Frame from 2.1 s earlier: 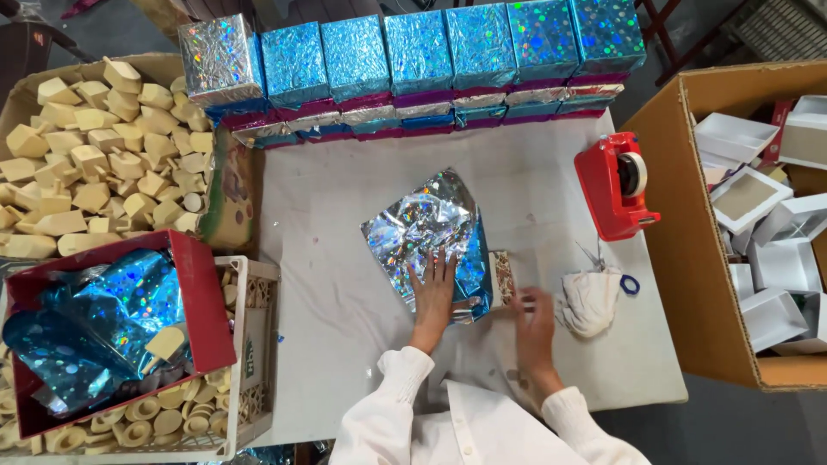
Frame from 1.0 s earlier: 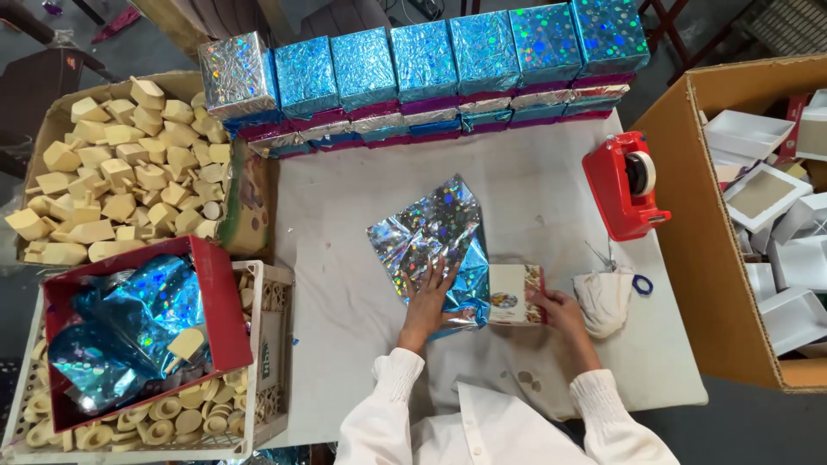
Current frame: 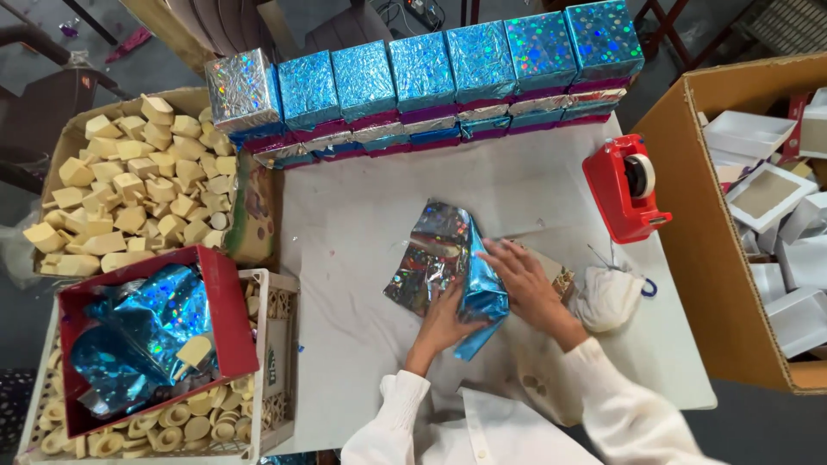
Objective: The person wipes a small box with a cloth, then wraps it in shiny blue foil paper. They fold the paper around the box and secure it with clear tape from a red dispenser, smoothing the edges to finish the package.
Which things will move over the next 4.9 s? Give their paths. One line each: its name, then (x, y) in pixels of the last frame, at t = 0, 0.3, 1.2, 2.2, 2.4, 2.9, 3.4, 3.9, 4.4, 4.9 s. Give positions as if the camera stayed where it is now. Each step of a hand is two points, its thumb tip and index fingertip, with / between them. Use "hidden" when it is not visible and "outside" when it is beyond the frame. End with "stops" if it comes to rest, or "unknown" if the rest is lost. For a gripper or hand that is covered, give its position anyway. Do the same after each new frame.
shiny blue and silver foil sheet: (446, 274) (427, 302) (436, 283) (430, 254) (429, 259) (434, 268) (417, 274) (427, 261) (428, 261) (432, 269)
small flat patterned box with white base: (545, 274) (545, 274) (545, 274) (545, 274) (545, 274) (545, 274) (521, 279) (521, 291) (488, 267) (468, 251)
left hand: (486, 323)/(468, 279) (466, 336)/(459, 307) (397, 308)/(395, 296) (384, 287)/(372, 264) (407, 279)/(362, 269) (451, 301)/(439, 280) (446, 307)/(436, 282) (450, 299)/(450, 282) (479, 315)/(461, 285) (444, 297)/(440, 283)
right hand: (506, 279)/(490, 243) (488, 312)/(451, 273) (507, 265)/(498, 268) (480, 286)/(483, 284) (481, 289)/(485, 287) (481, 294)/(495, 292) (543, 279)/(556, 262) (539, 294)/(554, 289) (516, 282)/(506, 279) (466, 279)/(485, 245)

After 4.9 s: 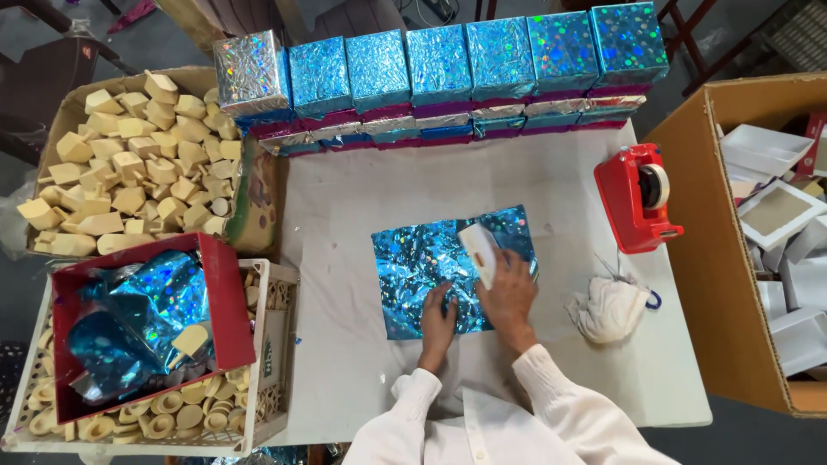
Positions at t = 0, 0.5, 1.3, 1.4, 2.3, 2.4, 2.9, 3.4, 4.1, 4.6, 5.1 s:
shiny blue and silver foil sheet: (442, 269) (427, 272) (427, 274) (429, 273) (475, 237) (470, 243) (466, 272) (459, 263) (459, 263) (460, 270) (465, 276)
small flat patterned box with white base: (482, 253) (459, 272) (460, 270) (460, 270) (479, 259) (478, 259) (472, 276) (468, 275) (473, 292) (467, 277) (467, 277)
left hand: (454, 298)/(450, 283) (448, 288)/(431, 277) (393, 298)/(372, 286) (392, 301)/(369, 288) (427, 284)/(457, 255) (423, 276)/(465, 253) (480, 362)/(474, 357) (452, 305)/(426, 276) (447, 302)/(435, 288) (420, 272)/(408, 259) (420, 259)/(409, 242)
right hand: (478, 281)/(498, 248) (488, 284)/(496, 269) (497, 292)/(505, 284) (504, 285)/(510, 280) (504, 286)/(528, 280) (501, 286)/(528, 276) (530, 272)/(531, 246) (483, 299)/(501, 262) (494, 302)/(510, 280) (505, 274)/(527, 243) (516, 262)/(509, 248)

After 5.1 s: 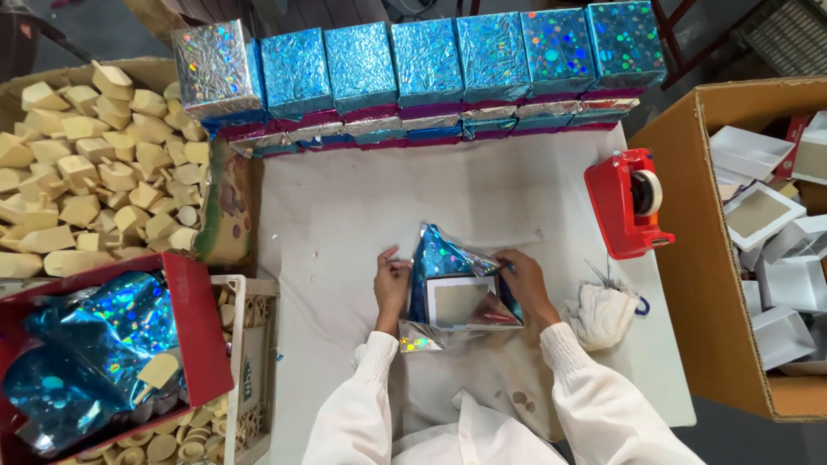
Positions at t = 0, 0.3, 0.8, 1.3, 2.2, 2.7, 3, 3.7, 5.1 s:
small flat patterned box with white base: (459, 300) (459, 300) (459, 300) (459, 300) (467, 275) (467, 281) (465, 283) (466, 280) (458, 286)
left hand: (406, 266)/(395, 249) (387, 269)/(378, 260) (420, 331)/(405, 307) (437, 329)/(418, 307) (464, 300)/(445, 262) (465, 300)/(451, 270) (464, 300)/(451, 272) (464, 297)/(453, 271) (422, 291)/(421, 291)
right hand: (504, 270)/(497, 256) (494, 248)/(497, 230) (501, 295)/(508, 276) (505, 292)/(513, 287) (509, 276)/(515, 276) (472, 319)/(474, 293) (470, 319)/(474, 291) (501, 296)/(516, 272) (471, 316)/(465, 292)

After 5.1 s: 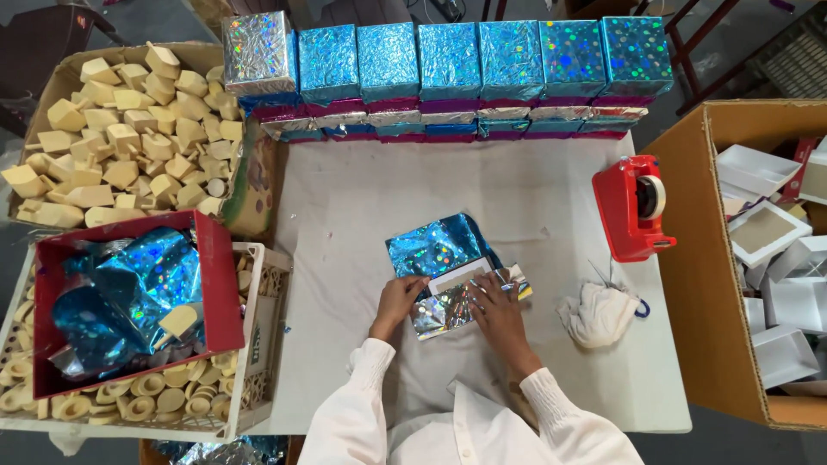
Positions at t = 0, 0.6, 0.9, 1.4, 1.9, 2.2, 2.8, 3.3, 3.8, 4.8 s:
shiny blue and silver foil sheet: (455, 271) (456, 268) (463, 268) (469, 278) (469, 282) (468, 285) (467, 290) (464, 289) (460, 290) (466, 284)
left hand: (427, 280)/(426, 281) (452, 277)/(444, 266) (433, 245)/(421, 217) (440, 256)/(435, 253) (450, 303)/(457, 287) (450, 311)/(458, 283) (460, 319)/(460, 304) (407, 302)/(400, 288) (389, 300)/(392, 292) (453, 308)/(452, 290)
right hand: (472, 306)/(468, 283) (471, 307)/(469, 281) (470, 305)/(469, 281) (470, 306)/(469, 281) (470, 309)/(471, 282) (469, 308)/(475, 272) (469, 301)/(452, 273) (470, 301)/(458, 278) (472, 303)/(462, 278) (466, 304)/(485, 256)

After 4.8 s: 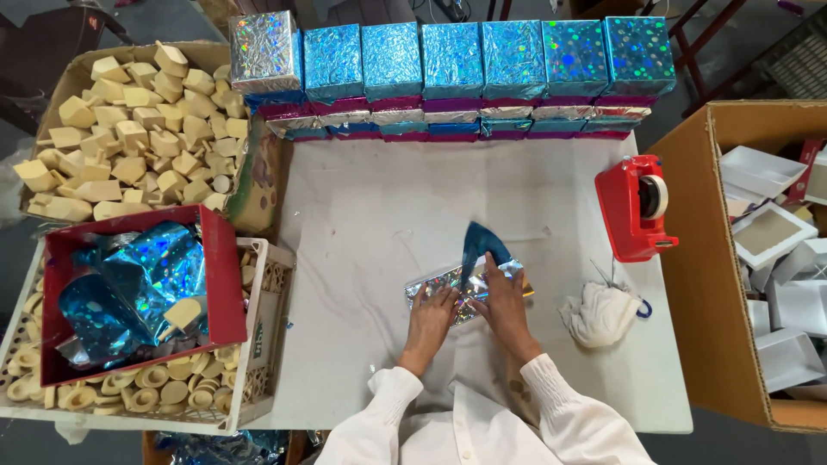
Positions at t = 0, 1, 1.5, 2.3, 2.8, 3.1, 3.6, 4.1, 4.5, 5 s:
left hand: (456, 306)/(455, 287) (466, 304)/(470, 290) (463, 305)/(472, 290) (462, 306)/(468, 278) (462, 309)/(468, 291) (414, 308)/(406, 299) (410, 298)/(409, 303) (410, 293)/(414, 312) (425, 296)/(407, 282) (464, 323)/(457, 294)
right hand: (469, 301)/(489, 253) (500, 260)/(502, 229) (513, 240)/(522, 202) (523, 283)/(516, 258) (488, 314)/(482, 290) (480, 308)/(477, 286) (478, 308)/(475, 296) (484, 313)/(469, 300) (482, 310)/(470, 299) (480, 307)/(475, 297)

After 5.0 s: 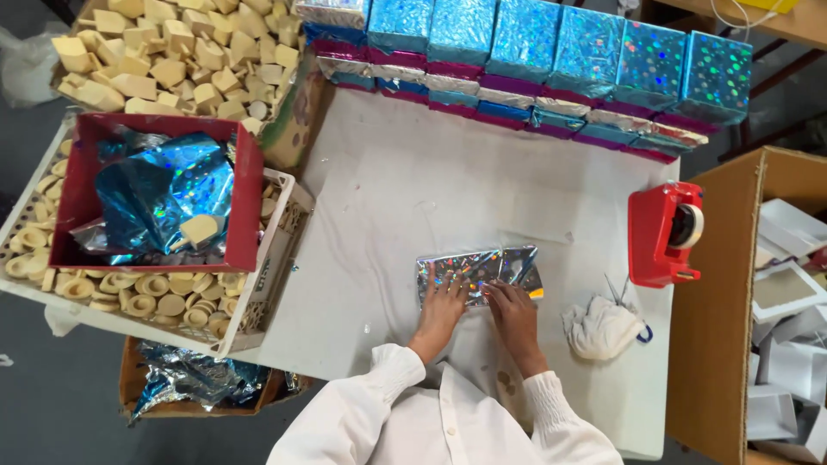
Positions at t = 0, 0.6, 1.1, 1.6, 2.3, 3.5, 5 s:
left hand: (466, 310)/(466, 280) (467, 309)/(468, 284) (466, 309)/(467, 284) (467, 306)/(468, 284) (437, 281)/(417, 267) (489, 309)/(485, 278) (488, 309)/(487, 286)
right hand: (488, 297)/(486, 286) (531, 285)/(546, 270) (508, 288)/(536, 258) (509, 283)/(530, 251) (506, 289)/(495, 281) (508, 290)/(513, 281) (507, 309)/(505, 293)

